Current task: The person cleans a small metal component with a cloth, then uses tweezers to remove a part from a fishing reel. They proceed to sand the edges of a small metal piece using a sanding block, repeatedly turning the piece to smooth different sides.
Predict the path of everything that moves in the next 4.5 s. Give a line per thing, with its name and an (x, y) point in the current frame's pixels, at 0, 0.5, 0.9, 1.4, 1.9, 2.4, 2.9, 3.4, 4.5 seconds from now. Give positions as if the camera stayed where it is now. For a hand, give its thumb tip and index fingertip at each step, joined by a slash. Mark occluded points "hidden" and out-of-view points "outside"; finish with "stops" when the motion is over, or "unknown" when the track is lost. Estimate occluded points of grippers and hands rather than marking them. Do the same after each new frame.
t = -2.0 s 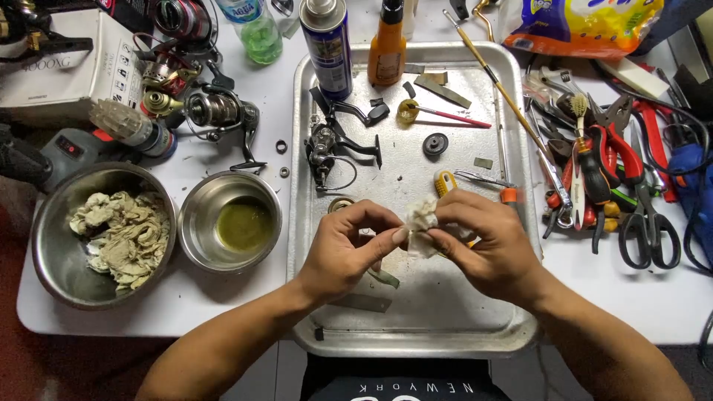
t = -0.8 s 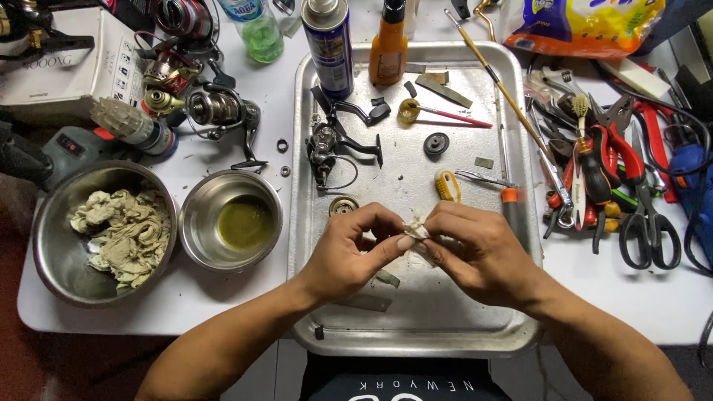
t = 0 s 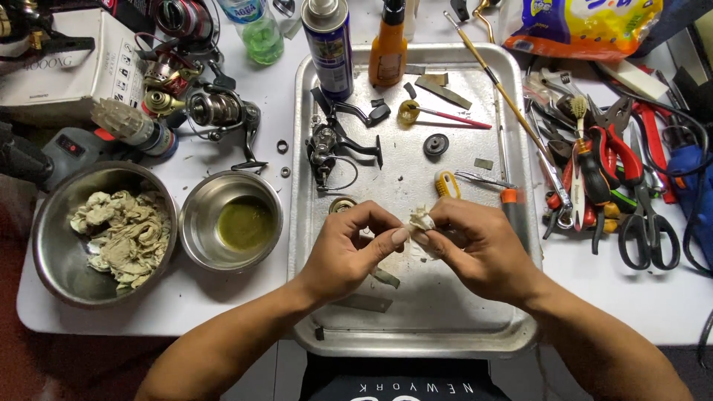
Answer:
crumpled white cleaning tissue: (422, 226) (420, 225) (418, 229) (413, 218) (432, 229) (455, 239) (492, 166) (416, 233) (476, 309)
translucent plastic washer: (408, 231) (403, 222) (405, 226) (407, 231) (409, 236) (425, 220) (460, 145) stops
left hand: (409, 233)/(407, 234) (398, 219)/(399, 219) (406, 228)/(411, 226) (402, 234)/(408, 232) (398, 230)/(403, 233) (397, 229)/(397, 233) (403, 241)/(398, 227) (396, 240)/(398, 236) (309, 161)/(305, 177)
right hand: (419, 230)/(424, 240) (421, 231)/(425, 228) (421, 226)/(433, 231) (422, 232)/(418, 222) (434, 232)/(436, 237) (437, 228)/(431, 228) (479, 136)/(482, 145) (413, 244)/(395, 215) (432, 218)/(441, 227)

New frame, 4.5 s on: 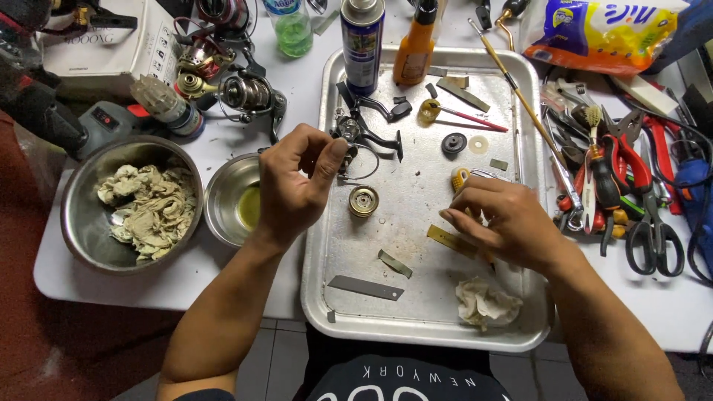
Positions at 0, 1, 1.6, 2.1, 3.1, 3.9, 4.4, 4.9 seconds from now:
gold fishing reel spool: (363, 202) (382, 191) (397, 183) (402, 201) (409, 218) stops
metal tweezers: (486, 175) (486, 175) (486, 175) (496, 178) (463, 221) (459, 224) (460, 223) (453, 232)
left hand: (344, 142)/(337, 159) (375, 181)/(361, 160) (401, 202)/(403, 152) (410, 231)/(405, 182) (429, 248)/(431, 200) (426, 239)/(436, 203) (427, 237)/(438, 210) (424, 239)/(430, 208)
right hand: (451, 210)/(458, 220) (383, 210)/(381, 176) (478, 162)/(488, 107) (495, 190)/(499, 172) (450, 226)/(447, 213) (446, 227)/(445, 226) (447, 229)/(447, 227) (438, 232)/(439, 224)

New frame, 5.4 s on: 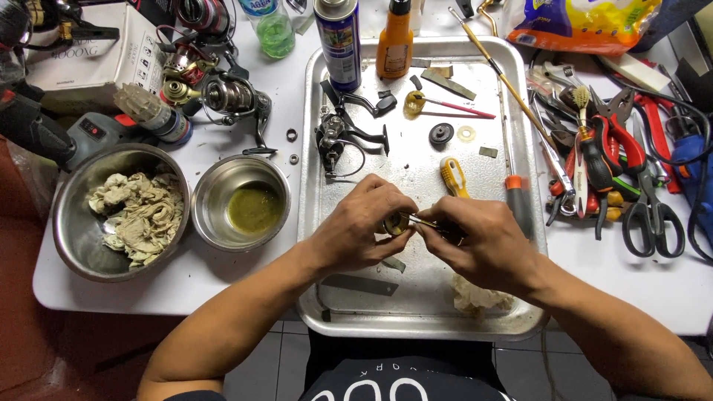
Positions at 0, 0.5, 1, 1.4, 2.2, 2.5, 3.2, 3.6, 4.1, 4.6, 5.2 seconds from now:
gold fishing reel spool: (394, 222) (395, 226) (392, 218) (382, 208) (366, 218) (356, 217) (356, 218) (356, 218) (356, 218) hidden hidden
metal tweezers: (436, 225) (439, 221) (438, 220) (444, 210) (443, 216) (440, 218) (435, 259) (432, 283) stops
yellow-backed sandpaper strip: (442, 233) (442, 233) (442, 233) (442, 233) (442, 233) (442, 233) (442, 233) (433, 226) (439, 219) (444, 192) (425, 194)
tiny metal wire clip: hidden hidden hidden (412, 209) (407, 218) (402, 221) hidden hidden (390, 189) hidden hidden
left hand: (413, 231)/(420, 210) (409, 232)/(416, 215) (410, 228)/(418, 208) (405, 230)/(407, 192) (381, 242)/(382, 208) (363, 232)/(379, 204) (392, 206)/(389, 204) (391, 202)/(388, 203) (383, 179)/(384, 187) (432, 204)/(430, 206) (424, 211)/(424, 213)
right hand: (418, 226)/(424, 224) (419, 228)/(423, 231) (426, 223)/(427, 221) (439, 222)/(437, 218) (433, 220)/(431, 221) (429, 223)/(426, 224) (444, 234)/(443, 224) (443, 239)/(440, 223) (445, 228)/(446, 212) (444, 195)/(445, 185) (429, 195)/(433, 186)

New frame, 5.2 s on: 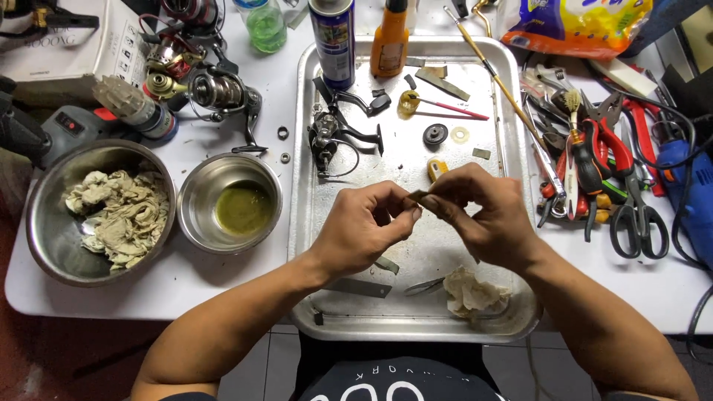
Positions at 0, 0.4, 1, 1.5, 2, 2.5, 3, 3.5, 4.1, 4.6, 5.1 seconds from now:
yellow-backed sandpaper strip: (422, 198) (426, 199) (438, 187) (438, 197) (428, 201) (439, 190) (424, 198) (424, 195) (426, 204) (434, 198) (427, 221)
left hand: (419, 214)/(419, 216) (420, 213)/(421, 215) (417, 207)/(420, 209) (417, 209)/(420, 210) (415, 208)/(422, 208) (411, 199)/(413, 204) (415, 204)/(416, 209) (414, 201)/(424, 210) (417, 207)/(423, 219) (407, 198)/(412, 212) (411, 217)/(411, 230)
right hand: (425, 197)/(428, 189) (430, 196)/(435, 188) (446, 186)/(448, 177) (443, 198)/(444, 191) (432, 204)/(431, 195) (444, 188)/(446, 182) (431, 196)/(433, 190) (431, 195)/(434, 186) (433, 199)/(431, 196) (447, 205)/(437, 180) (424, 228)/(416, 213)

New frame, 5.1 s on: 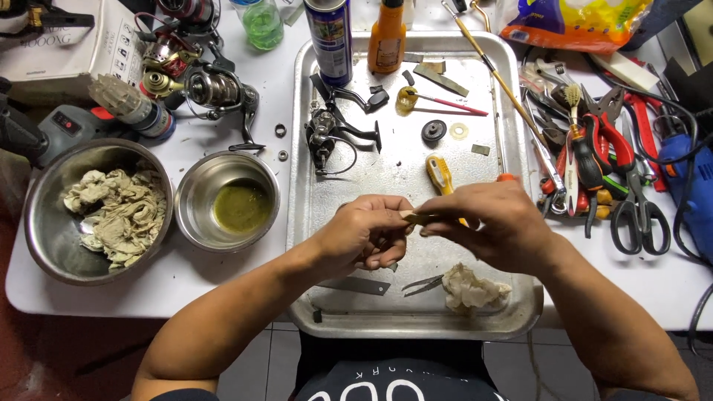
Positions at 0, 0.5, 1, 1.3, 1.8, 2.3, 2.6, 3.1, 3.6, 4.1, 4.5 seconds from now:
yellow-backed sandpaper strip: (423, 218) (430, 191) (437, 192) (424, 200) (429, 206) (421, 211) (445, 196) (429, 207) (427, 213) (431, 207) (430, 215)
left hand: (408, 214)/(408, 227) (412, 210)/(410, 191) (412, 206)/(409, 202) (415, 210)/(416, 205) (418, 221)/(424, 215) (424, 225)/(424, 218) (412, 207)/(411, 207) (417, 212)/(423, 206) (417, 216)/(425, 210) (414, 206)/(420, 203) (411, 207)/(417, 203)
right hand: (421, 225)/(412, 209) (434, 201)/(429, 203) (440, 201)/(436, 194) (425, 212)/(420, 197) (433, 210)/(429, 205) (421, 214)/(413, 206) (446, 201)/(441, 191) (431, 212)/(428, 198) (424, 213)/(422, 202) (431, 207)/(431, 193) (423, 209)/(425, 196)

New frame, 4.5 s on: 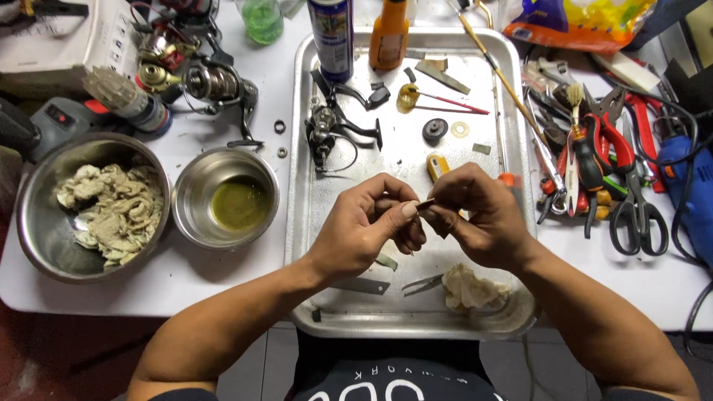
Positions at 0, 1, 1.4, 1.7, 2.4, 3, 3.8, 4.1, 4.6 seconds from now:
yellow-backed sandpaper strip: (433, 215) (431, 214) (440, 212) (454, 219) (443, 208) (428, 211) (426, 205) (422, 208) (421, 209)
left hand: (415, 207)/(421, 203) (413, 203)/(417, 201) (410, 202)/(415, 200) (418, 214)/(426, 212) (411, 200)/(409, 198) (410, 204)/(410, 205) (417, 219)/(412, 213) (415, 218)/(408, 221) (415, 217)/(406, 220)
right hand: (426, 210)/(429, 196) (425, 211)/(428, 199) (437, 205)/(439, 192) (452, 210)/(451, 197) (441, 197)/(447, 190) (428, 204)/(425, 204) (427, 224)/(431, 220) stops

